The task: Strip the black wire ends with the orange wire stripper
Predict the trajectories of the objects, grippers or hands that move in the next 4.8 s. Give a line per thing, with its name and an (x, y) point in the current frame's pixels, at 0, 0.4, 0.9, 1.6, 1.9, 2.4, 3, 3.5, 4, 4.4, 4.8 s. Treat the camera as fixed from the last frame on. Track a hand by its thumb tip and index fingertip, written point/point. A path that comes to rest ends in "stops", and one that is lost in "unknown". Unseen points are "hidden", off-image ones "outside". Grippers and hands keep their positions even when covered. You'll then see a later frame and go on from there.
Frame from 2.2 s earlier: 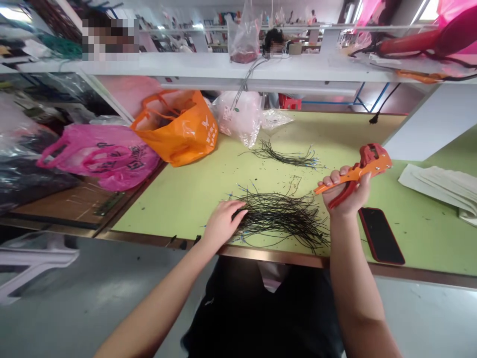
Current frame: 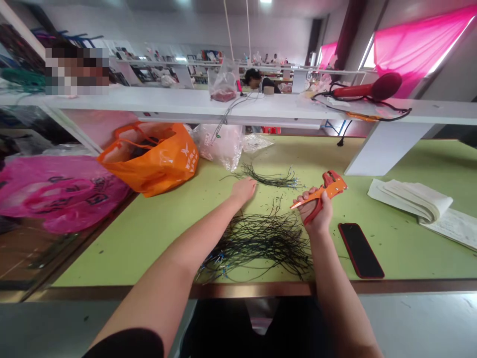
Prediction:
orange wire stripper: (324, 193) (317, 192) (314, 192) (318, 193) (317, 194) (315, 194) (295, 201) (293, 201) (280, 207) (272, 216) (272, 216)
black wire with blue tip: hidden hidden hidden hidden hidden (268, 148) (206, 205) (241, 216) (221, 215) (221, 221) (222, 225)
left hand: (255, 186)/(257, 187) (254, 176)/(254, 179) (256, 173)/(255, 178) (283, 182)/(282, 177) (278, 173)/(280, 174) (266, 146)/(262, 148) (209, 200)/(216, 197) (270, 207)/(271, 205) (244, 198)/(241, 198) (247, 200)/(243, 202) (248, 202)/(246, 202)
right hand: (324, 190)/(313, 194) (316, 192)/(306, 196) (315, 191)/(305, 196) (317, 192)/(308, 196) (315, 192)/(306, 196) (308, 192)/(304, 195) (283, 202)/(285, 202) (281, 205)/(282, 205) (278, 210)/(272, 217) (272, 221)/(265, 231) (271, 221)/(264, 230)

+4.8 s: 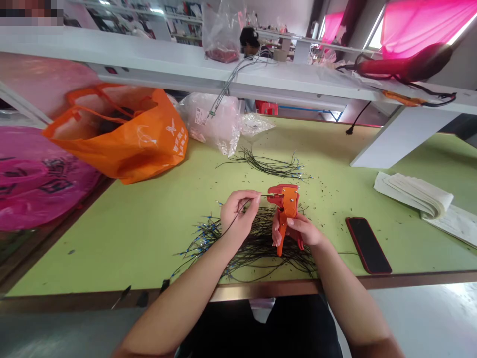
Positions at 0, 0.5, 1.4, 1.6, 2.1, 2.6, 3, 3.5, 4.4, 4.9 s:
orange wire stripper: (286, 214) (285, 213) (283, 215) (284, 214) (285, 214) (284, 213) (282, 212) (306, 199) (285, 209) (286, 211)
black wire with blue tip: (229, 225) (228, 225) (225, 225) (226, 228) (227, 229) (223, 223) (214, 216) (211, 230) (230, 257) (231, 263)
left hand: (260, 198)/(256, 197) (259, 200)/(256, 198) (259, 199)/(257, 198) (258, 202)/(258, 199) (258, 202)/(257, 199) (258, 198)/(253, 197) (256, 196)/(246, 196) (244, 195)/(239, 194) (267, 214)/(272, 211) (269, 220)/(276, 217)
right hand: (287, 220)/(276, 229) (283, 218)/(277, 229) (287, 221)/(273, 229) (286, 220)/(274, 228) (283, 219)/(275, 230) (281, 216)/(277, 231) (285, 215)/(275, 230) (314, 201)/(296, 203) (283, 217)/(269, 212) (285, 218)/(272, 213)

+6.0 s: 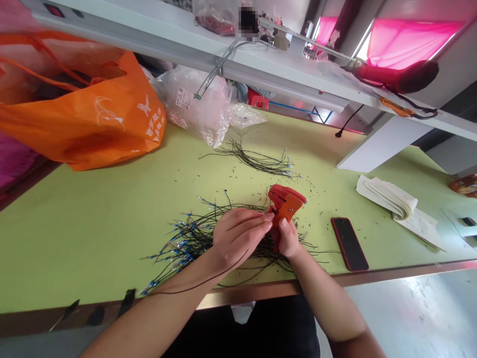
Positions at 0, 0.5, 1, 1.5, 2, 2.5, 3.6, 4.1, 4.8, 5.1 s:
orange wire stripper: (283, 213) (282, 213) (282, 215) (288, 210) (278, 216) (349, 200) (330, 191) (321, 189) (299, 200) (294, 204)
black wire with blue tip: (220, 273) (220, 273) (219, 273) (220, 273) (200, 220) hidden hidden hidden hidden hidden
black wire with blue tip: hidden hidden hidden hidden hidden hidden hidden (265, 139) (210, 195) (205, 211)
left hand: (267, 227)/(274, 226) (267, 227)/(274, 224) (266, 228)/(273, 225) (267, 227)/(272, 226) (253, 200)/(246, 200) (305, 222)/(300, 225) (262, 158)/(258, 161) (265, 145)/(265, 146) (220, 199)/(208, 197) (212, 215)/(203, 214)
right hand: (281, 220)/(265, 219) (279, 220)/(265, 221) (280, 220)/(266, 225) (290, 211)/(274, 224) (297, 212)/(266, 227) (374, 200)/(340, 198) (343, 188)/(320, 188) (331, 186)/(310, 187) (291, 206)/(284, 194) (283, 212)/(280, 205)

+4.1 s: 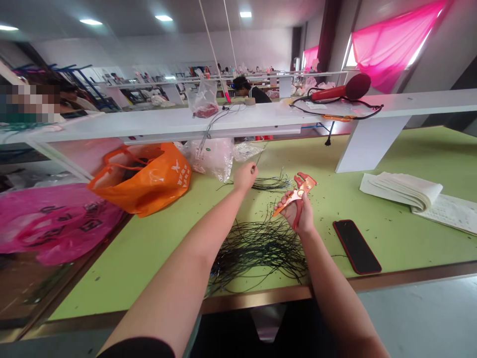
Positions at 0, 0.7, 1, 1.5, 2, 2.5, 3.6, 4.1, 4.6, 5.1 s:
orange wire stripper: (297, 195) (278, 208) (273, 212) (274, 214) (263, 221) (262, 225) (262, 225) (287, 202) (262, 218) (266, 218)
black wire with blue tip: (255, 165) (204, 215) (202, 226) (216, 219) (208, 216) (206, 215) (211, 214) (198, 210) (216, 233) (217, 244)
left hand: (256, 170)/(257, 171) (208, 216)/(205, 217) (205, 227)/(203, 229) (254, 223)/(252, 222) (232, 214)/(234, 214) (230, 213)/(233, 215) (234, 211)/(234, 215) (210, 205)/(211, 207) (245, 221)/(247, 218) (248, 225)/(250, 222)
right hand: (303, 191)/(289, 196) (269, 213)/(267, 205) (263, 219)/(263, 215) (262, 222)/(262, 222) (263, 223)/(258, 233) (264, 228)/(257, 240) (261, 228)/(260, 240) (288, 200)/(280, 209) (259, 225)/(252, 228) (264, 223)/(257, 222)

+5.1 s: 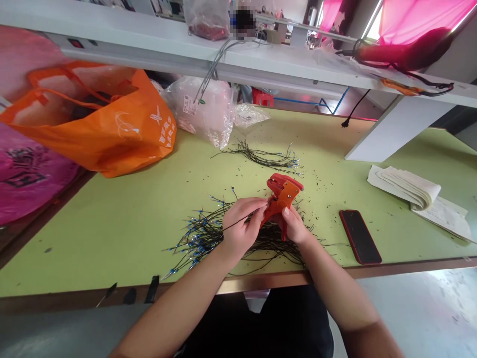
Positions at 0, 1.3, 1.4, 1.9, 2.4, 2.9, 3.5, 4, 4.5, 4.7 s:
orange wire stripper: (282, 202) (278, 213) (278, 212) (278, 213) (278, 210) (274, 210) (279, 207) (276, 208) (273, 214) (273, 214)
black wire with blue tip: (226, 228) (204, 194) (203, 194) (211, 205) (212, 208) (210, 206) (215, 189) (215, 183) (211, 188) (212, 187)
left hand: (264, 209)/(268, 205) (250, 195)/(247, 195) (251, 195)/(248, 195) (252, 195)/(247, 195) (252, 195)/(248, 194) (249, 192)/(244, 193) (240, 189)/(237, 192) (218, 180)/(221, 189) (214, 180)/(214, 189) (215, 180)/(214, 189)
right hand: (282, 208)/(267, 203) (290, 212)/(269, 228) (289, 212)/(268, 228) (287, 214)/(267, 228) (280, 213)/(269, 226) (272, 213)/(267, 227) (286, 209)/(272, 224) (291, 208)/(268, 225) (300, 223)/(265, 233) (303, 229)/(264, 234)

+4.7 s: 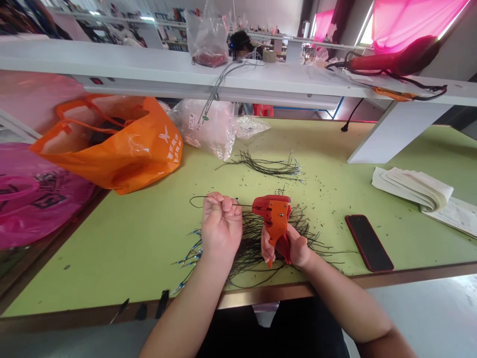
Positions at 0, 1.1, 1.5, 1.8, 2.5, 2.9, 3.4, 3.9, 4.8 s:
orange wire stripper: (277, 224) (286, 221) (291, 208) (294, 205) (293, 209) (280, 215) (278, 216) (281, 215) (287, 215)
black wire with blue tip: (216, 201) (206, 197) (209, 203) (215, 220) (226, 224) (227, 234) (230, 231) (234, 243) (233, 256)
left hand: (219, 194)/(219, 202) (199, 189)/(200, 198) (219, 205)/(227, 207) (240, 219)/(249, 221) (260, 214)/(263, 212) (263, 213)/(266, 211) (267, 216)/(272, 213) (266, 222)/(276, 217) (267, 226)/(274, 228)
right hand: (307, 238)/(268, 244) (307, 220)/(290, 230) (296, 214)/(278, 214) (280, 211)/(279, 208) (282, 216)/(276, 214) (281, 219)/(267, 226) (283, 218)/(265, 223) (286, 218)/(270, 226) (293, 215)/(275, 234)

